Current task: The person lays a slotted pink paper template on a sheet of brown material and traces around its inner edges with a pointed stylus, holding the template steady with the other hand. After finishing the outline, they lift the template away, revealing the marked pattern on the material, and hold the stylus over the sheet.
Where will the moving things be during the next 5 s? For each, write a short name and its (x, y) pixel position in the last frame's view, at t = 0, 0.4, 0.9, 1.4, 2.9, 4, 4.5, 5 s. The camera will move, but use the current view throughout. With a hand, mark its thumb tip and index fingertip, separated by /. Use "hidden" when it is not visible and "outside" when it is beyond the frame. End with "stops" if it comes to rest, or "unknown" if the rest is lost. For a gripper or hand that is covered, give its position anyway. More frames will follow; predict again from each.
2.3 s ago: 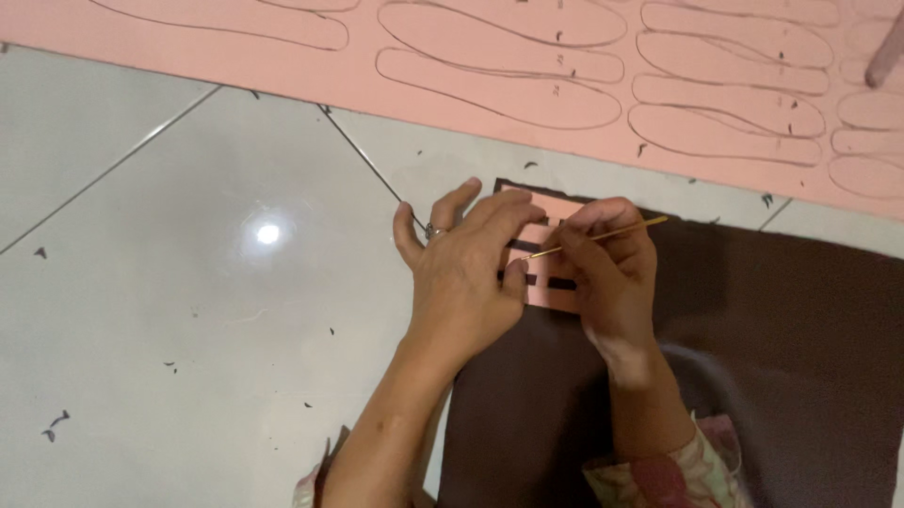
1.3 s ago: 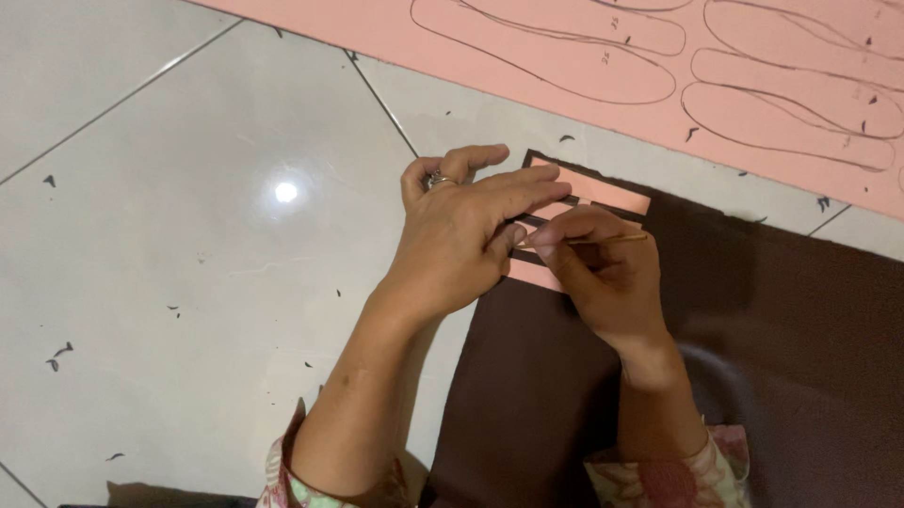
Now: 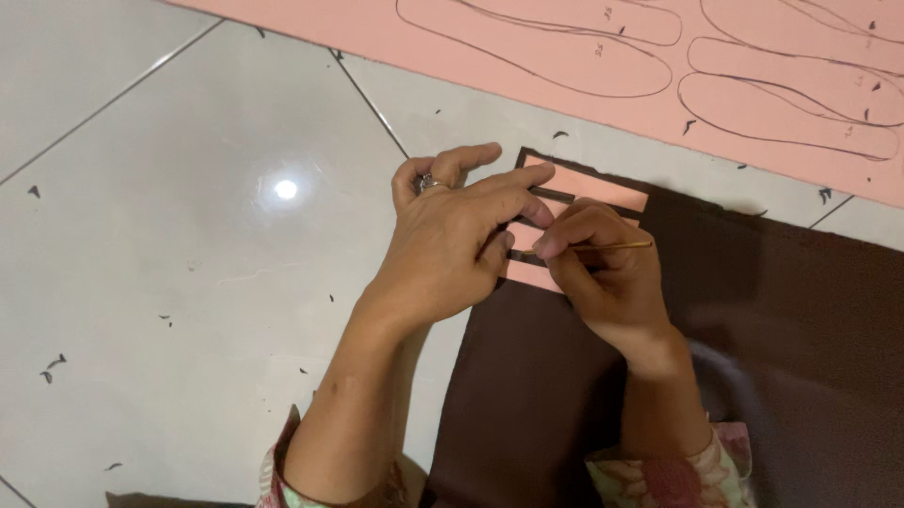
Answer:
thin gold pointed stylus: (585, 248) (574, 254) (606, 254) (612, 248) (569, 255) (586, 252) (602, 248) (682, 200)
left hand: (494, 243)/(537, 233) (494, 242)/(545, 217) (499, 238)/(546, 217) (497, 246)/(542, 222) (486, 265)/(542, 235) (489, 267)/(531, 241) (487, 269)/(526, 248) (540, 249)/(525, 245)
right hand: (549, 247)/(548, 254) (541, 250)/(540, 256) (564, 255)/(566, 256) (571, 245)/(576, 256) (539, 257)/(535, 260) (554, 253)/(557, 261) (571, 254)/(572, 260) (651, 194)/(660, 184)

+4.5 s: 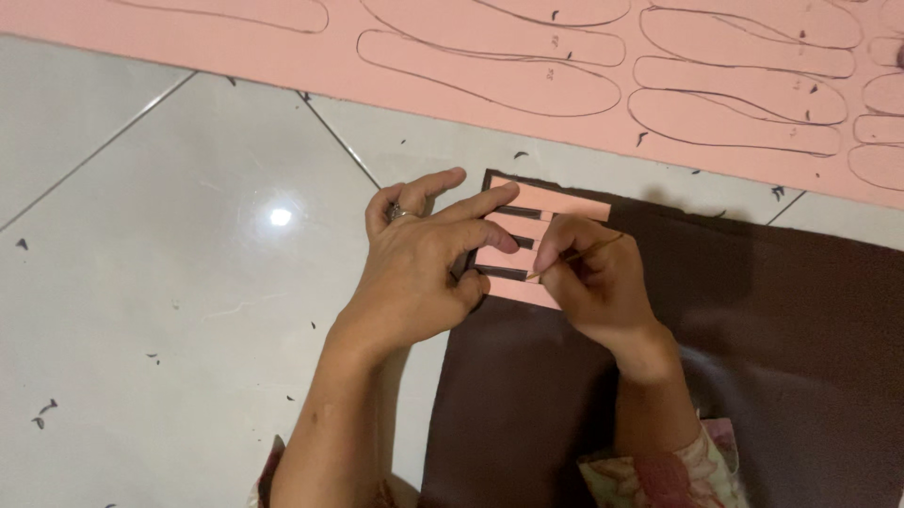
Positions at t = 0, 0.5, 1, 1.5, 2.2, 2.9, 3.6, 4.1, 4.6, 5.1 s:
thin gold pointed stylus: (575, 257) (647, 206) (641, 209) (607, 228) (675, 201) (625, 187) (566, 196) (626, 174) (597, 147) (561, 167)
left hand: (466, 285)/(501, 262) (515, 262)/(501, 259) (512, 263)/(517, 239) (512, 264)/(521, 241) (502, 266)/(510, 244) (498, 240)/(502, 214) (512, 237)/(520, 212) (524, 230)/(523, 210) (524, 233)/(525, 214) (521, 242)/(518, 225)
right hand: (546, 264)/(547, 270) (618, 202)/(625, 192) (612, 202)/(613, 193) (578, 232)/(577, 227) (652, 190)/(656, 185) (590, 176)/(604, 169) (550, 195)/(536, 166) (620, 161)/(606, 147) (580, 157)/(579, 146) (544, 180)/(533, 174)

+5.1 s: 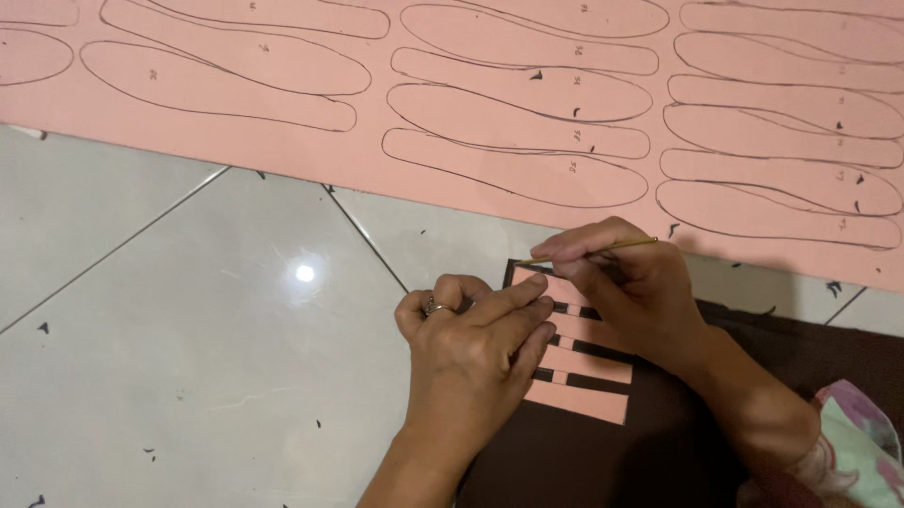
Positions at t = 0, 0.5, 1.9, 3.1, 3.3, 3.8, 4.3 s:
thin gold pointed stylus: (588, 251) (601, 255) hidden (663, 263) (647, 253) (643, 264) (644, 272)
left hand: (546, 329)/(543, 311) (546, 331)/(541, 312) (531, 342)/(571, 303) (542, 324)/(552, 282) (561, 329)/(565, 284) (565, 328)/(561, 298) (573, 324)/(577, 304)
right hand: (570, 263)/(559, 257) (577, 267)/(572, 259) (657, 276)/(688, 284) (636, 263)/(643, 248) (619, 247)/(624, 236) (620, 260)/(623, 255) (619, 270)/(616, 261)

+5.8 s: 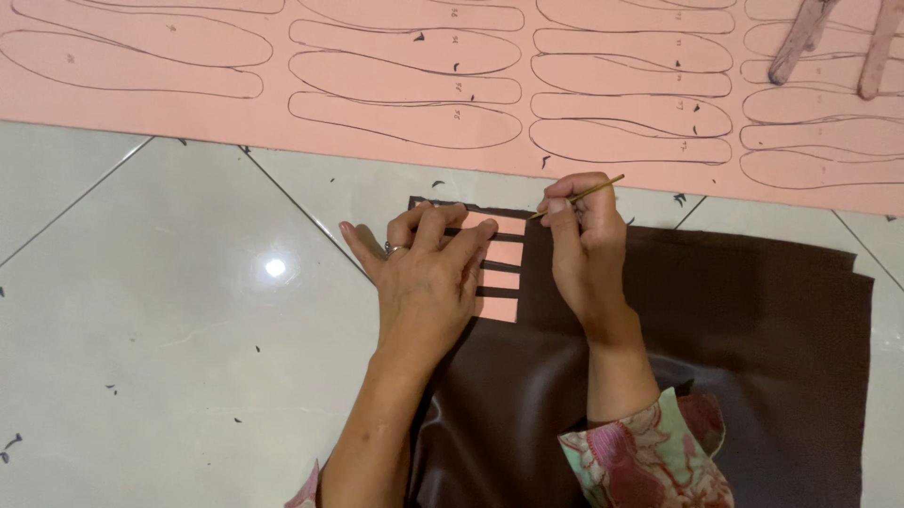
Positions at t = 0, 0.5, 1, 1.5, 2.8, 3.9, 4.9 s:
thin gold pointed stylus: (575, 198) (579, 199) (578, 201) (576, 202) (589, 212) (568, 222) (570, 224)
right hand: (556, 198)/(555, 191) (558, 198)/(557, 194) (559, 201)/(557, 195) (556, 200)/(552, 196) (581, 213)/(570, 206) (555, 224)/(542, 223) (553, 225)/(542, 228)

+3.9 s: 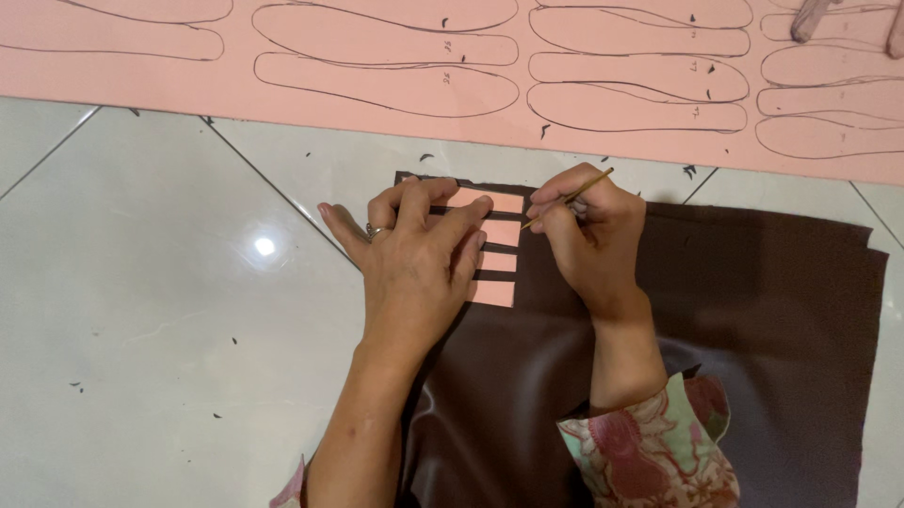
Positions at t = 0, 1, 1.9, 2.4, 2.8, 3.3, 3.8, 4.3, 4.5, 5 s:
thin gold pointed stylus: (568, 198) (569, 199) (565, 203) (563, 205) (570, 199) (571, 199) (579, 205) (556, 218) (553, 221) (550, 227)
left hand: (479, 236)/(485, 216) (480, 236)/(483, 217) (479, 237)/(485, 217) (479, 237)/(483, 216) (479, 237)/(483, 216) (478, 237)/(485, 217) (480, 237)/(483, 215) (500, 266)/(483, 212) stops
right hand: (553, 200)/(539, 198) (551, 200)/(540, 204) (553, 208)/(538, 208) (552, 208)/(535, 208) (553, 200)/(540, 201) (553, 199)/(542, 201) (571, 204)/(555, 205) (544, 231)/(529, 231) (543, 233)/(529, 233) (541, 238)/(526, 238)

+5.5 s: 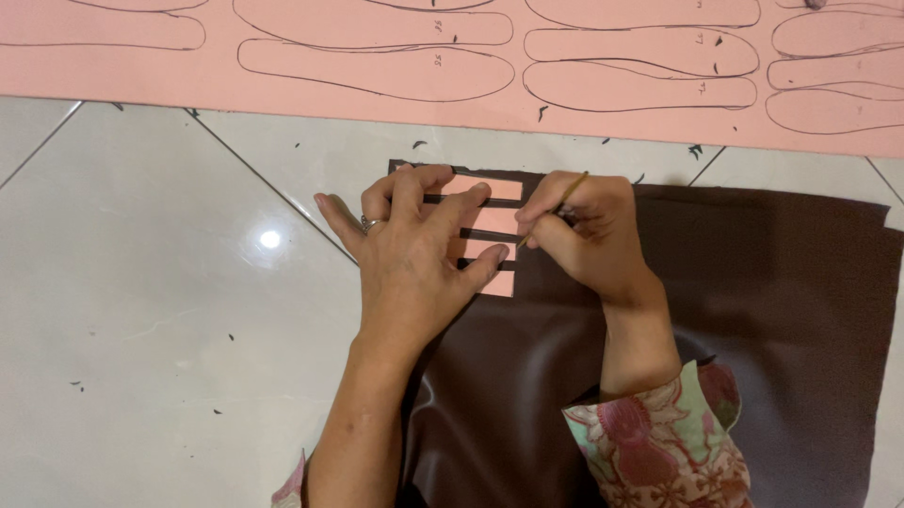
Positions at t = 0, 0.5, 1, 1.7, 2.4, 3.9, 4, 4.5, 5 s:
thin gold pointed stylus: (554, 209) (562, 203) (527, 218) (512, 230) (524, 226) (544, 220) (545, 219) (546, 218) (523, 228)
left hand: (500, 257)/(481, 200) (463, 252)/(483, 202) (456, 245)/(473, 198) (445, 245)/(471, 191) (445, 246)/(473, 196) (444, 255)/(475, 246) stops
right hand: (544, 220)/(528, 222) (538, 212)/(538, 210) (513, 234)/(500, 231) (510, 249)/(495, 244) (516, 241)/(499, 243) (539, 237)/(522, 243) (539, 235)/(524, 242) (541, 234)/(526, 241) (507, 242)/(495, 245)

